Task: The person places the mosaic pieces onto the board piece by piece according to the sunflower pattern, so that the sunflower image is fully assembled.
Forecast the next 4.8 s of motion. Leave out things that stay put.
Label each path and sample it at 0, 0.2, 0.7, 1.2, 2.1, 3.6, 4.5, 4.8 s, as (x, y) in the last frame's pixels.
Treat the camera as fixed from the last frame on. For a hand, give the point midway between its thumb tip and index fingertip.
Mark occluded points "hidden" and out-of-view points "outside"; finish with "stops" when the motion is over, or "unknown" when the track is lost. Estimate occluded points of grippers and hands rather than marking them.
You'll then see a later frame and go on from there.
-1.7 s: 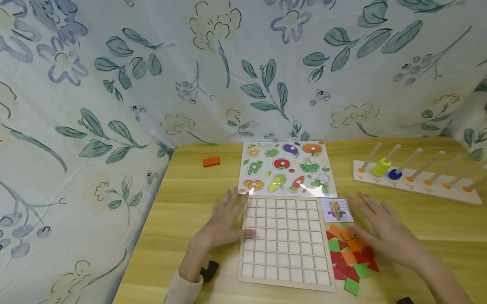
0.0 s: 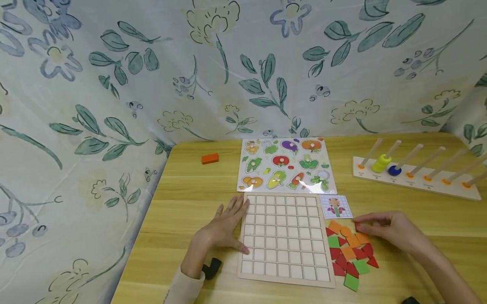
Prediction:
red triangle tile: (358, 227) (360, 226) (365, 225) (368, 222) (370, 221) (293, 210) (290, 210) (289, 210)
right hand: (362, 224) (363, 224) (369, 223) (368, 223) (373, 223) (297, 212) (291, 211) (292, 211)

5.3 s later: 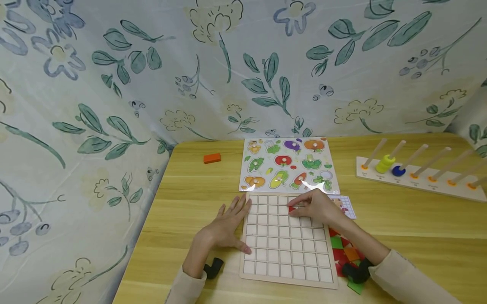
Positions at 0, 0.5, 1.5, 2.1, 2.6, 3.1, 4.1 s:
right hand: (293, 211) (295, 211) (295, 211) (295, 210) (307, 206) (349, 221) (343, 231)

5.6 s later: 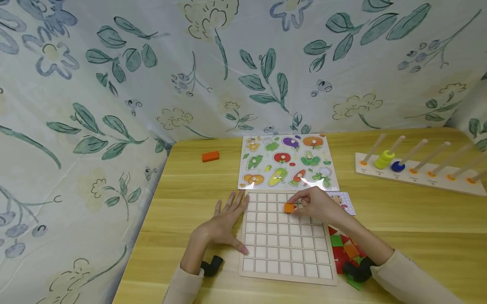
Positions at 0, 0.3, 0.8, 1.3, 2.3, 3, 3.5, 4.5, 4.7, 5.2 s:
red triangle tile: hidden hidden hidden hidden (345, 238) (344, 230) (342, 228) (319, 216) (299, 213) (276, 205)
right hand: (293, 209) (289, 209) (288, 208) (286, 209) (350, 232) (346, 232) (344, 230) (323, 218) (303, 214) (280, 208)

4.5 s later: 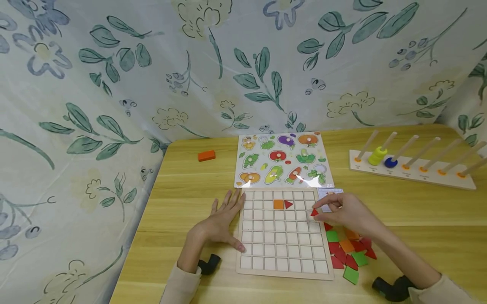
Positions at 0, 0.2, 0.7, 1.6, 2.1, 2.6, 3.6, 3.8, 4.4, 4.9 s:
red triangle tile: (314, 213) (295, 210) (273, 203) (269, 204) stops
right hand: (318, 215) (298, 211) (276, 205) (273, 207) (273, 206) (273, 207) (320, 202) (343, 214) (372, 225) (377, 225)

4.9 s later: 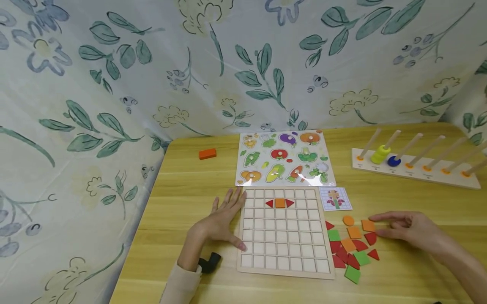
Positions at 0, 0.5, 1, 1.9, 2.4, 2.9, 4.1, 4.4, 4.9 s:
orange square tile: (368, 225) (367, 225) (369, 225) (304, 212) (293, 213) stops
right hand: (379, 224) (373, 225) (375, 226) (308, 213) (298, 214) (297, 214) (348, 220) (358, 222) (346, 220)

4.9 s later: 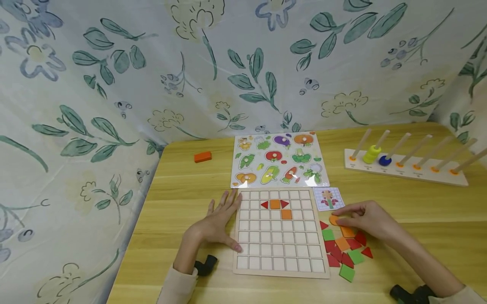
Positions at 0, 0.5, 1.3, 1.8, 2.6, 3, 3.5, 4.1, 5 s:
orange circle tile: (335, 220) (331, 218) (329, 217) (286, 215) (276, 214) stops
orange square tile: (347, 231) (347, 231) (347, 231) (347, 231) (347, 231) (347, 231) (347, 231) (338, 225) (335, 221)
right hand: (339, 218) (334, 220) (330, 221) (290, 217) (281, 216) (281, 214) (328, 216) (344, 224) (341, 224)

